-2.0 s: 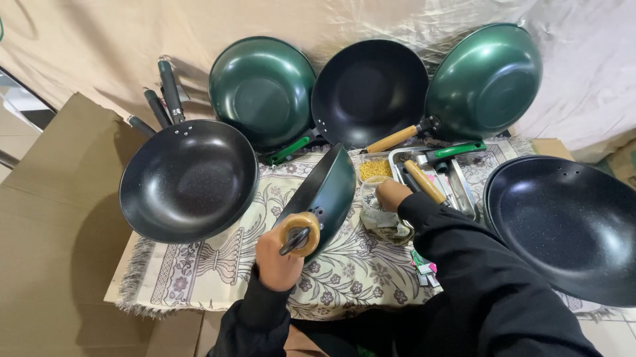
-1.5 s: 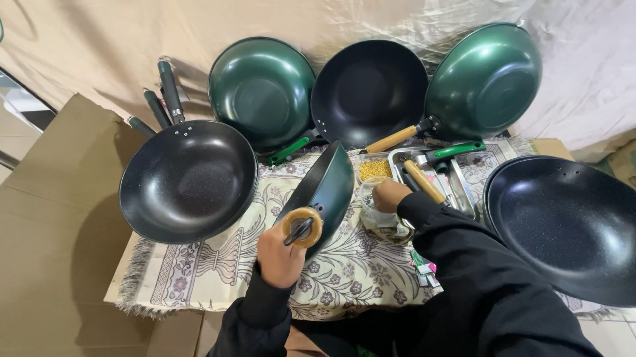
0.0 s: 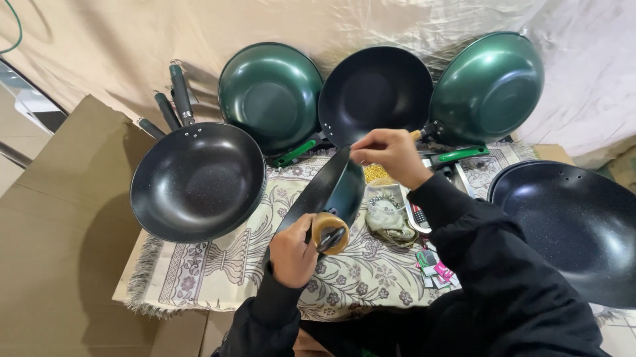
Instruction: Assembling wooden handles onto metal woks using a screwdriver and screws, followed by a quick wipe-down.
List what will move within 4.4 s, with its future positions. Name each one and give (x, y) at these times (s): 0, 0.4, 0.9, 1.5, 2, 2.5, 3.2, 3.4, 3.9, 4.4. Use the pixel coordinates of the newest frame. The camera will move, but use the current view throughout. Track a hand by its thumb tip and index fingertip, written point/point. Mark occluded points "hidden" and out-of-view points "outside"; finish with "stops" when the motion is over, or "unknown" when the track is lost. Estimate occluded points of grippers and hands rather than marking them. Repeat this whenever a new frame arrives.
green wok with black interior and wooden handle: (326, 198) (314, 211) (311, 212) (312, 210) (318, 204) (322, 196) stops
left hand: (321, 224)/(322, 225) (328, 230)/(325, 224) (327, 235)/(323, 228) (324, 229)/(320, 223) (328, 228)/(327, 214) (337, 232)/(320, 211) (331, 230)/(317, 210) (331, 231)/(317, 210) (323, 225)/(319, 210) (323, 226)/(320, 210)
right hand: (351, 158)/(353, 147) (321, 208)/(317, 205) (329, 214)/(326, 218) (336, 210)/(326, 209) (334, 210)/(333, 200) (384, 185)/(382, 184) (379, 206)/(376, 207) (378, 205)/(383, 208) (379, 210)/(380, 205) (379, 206)/(380, 200)

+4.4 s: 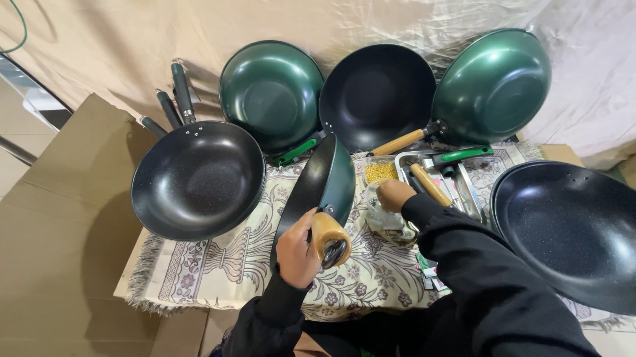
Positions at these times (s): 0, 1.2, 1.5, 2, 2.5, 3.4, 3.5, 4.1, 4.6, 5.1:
right hand: (381, 205)/(382, 199) (330, 209)/(330, 205) (331, 208)/(333, 207) stops

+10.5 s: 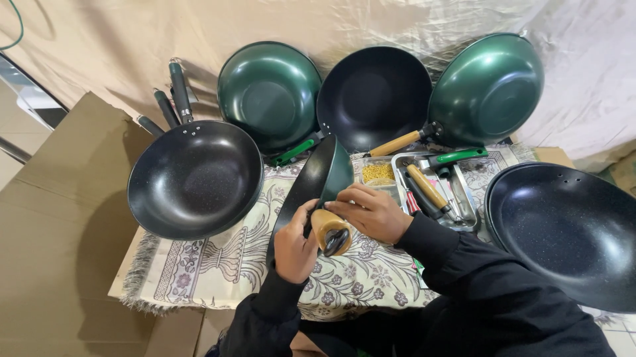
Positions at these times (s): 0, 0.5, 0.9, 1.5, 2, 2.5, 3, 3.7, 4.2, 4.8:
left hand: (318, 219)/(318, 203) (318, 218)/(319, 202) (321, 219)/(320, 203) (321, 224)/(314, 198) (335, 238)/(322, 206) (324, 222)/(319, 230) stops
right hand: (337, 206)/(327, 205) (331, 210)/(333, 205) (330, 210)/(338, 208) (329, 211)/(314, 201) (330, 222)/(325, 207) (328, 216)/(336, 213) (353, 176)/(353, 156) (381, 202)/(387, 202) (377, 201)/(385, 203) (383, 186)/(386, 182)

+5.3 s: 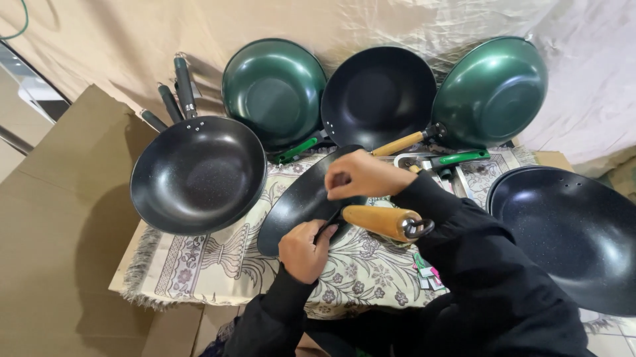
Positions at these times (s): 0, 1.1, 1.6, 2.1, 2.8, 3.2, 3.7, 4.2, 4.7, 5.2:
left hand: (335, 225)/(327, 230) (335, 228)/(326, 234) (341, 228)/(333, 235) (333, 219)/(333, 223) (319, 215)/(319, 220) (319, 215)/(319, 221) (319, 214)/(320, 218) (320, 213)/(320, 215) (319, 210)/(319, 212) (323, 212)/(325, 214)
right hand: (328, 197)/(329, 191) (332, 215)/(329, 221) (338, 216)/(337, 224) (348, 164)/(345, 156) (384, 203)/(388, 199) (384, 202)/(386, 201) (380, 205)/(384, 203) (380, 197)/(382, 194) (349, 208)/(363, 197) (338, 217)/(334, 216)

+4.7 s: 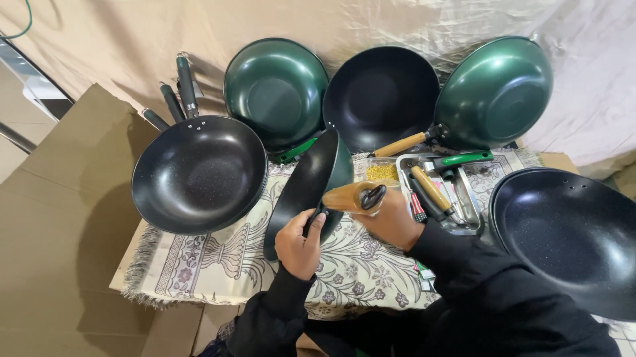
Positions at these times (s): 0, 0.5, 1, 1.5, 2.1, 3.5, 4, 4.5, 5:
right hand: (348, 209)/(362, 199) (336, 219)/(332, 218) (337, 224)/(331, 222) (340, 222)/(334, 219) (334, 218)/(328, 214) (328, 218)/(328, 210) (332, 222)/(326, 216) (333, 219)/(328, 212) (329, 224)/(331, 218)

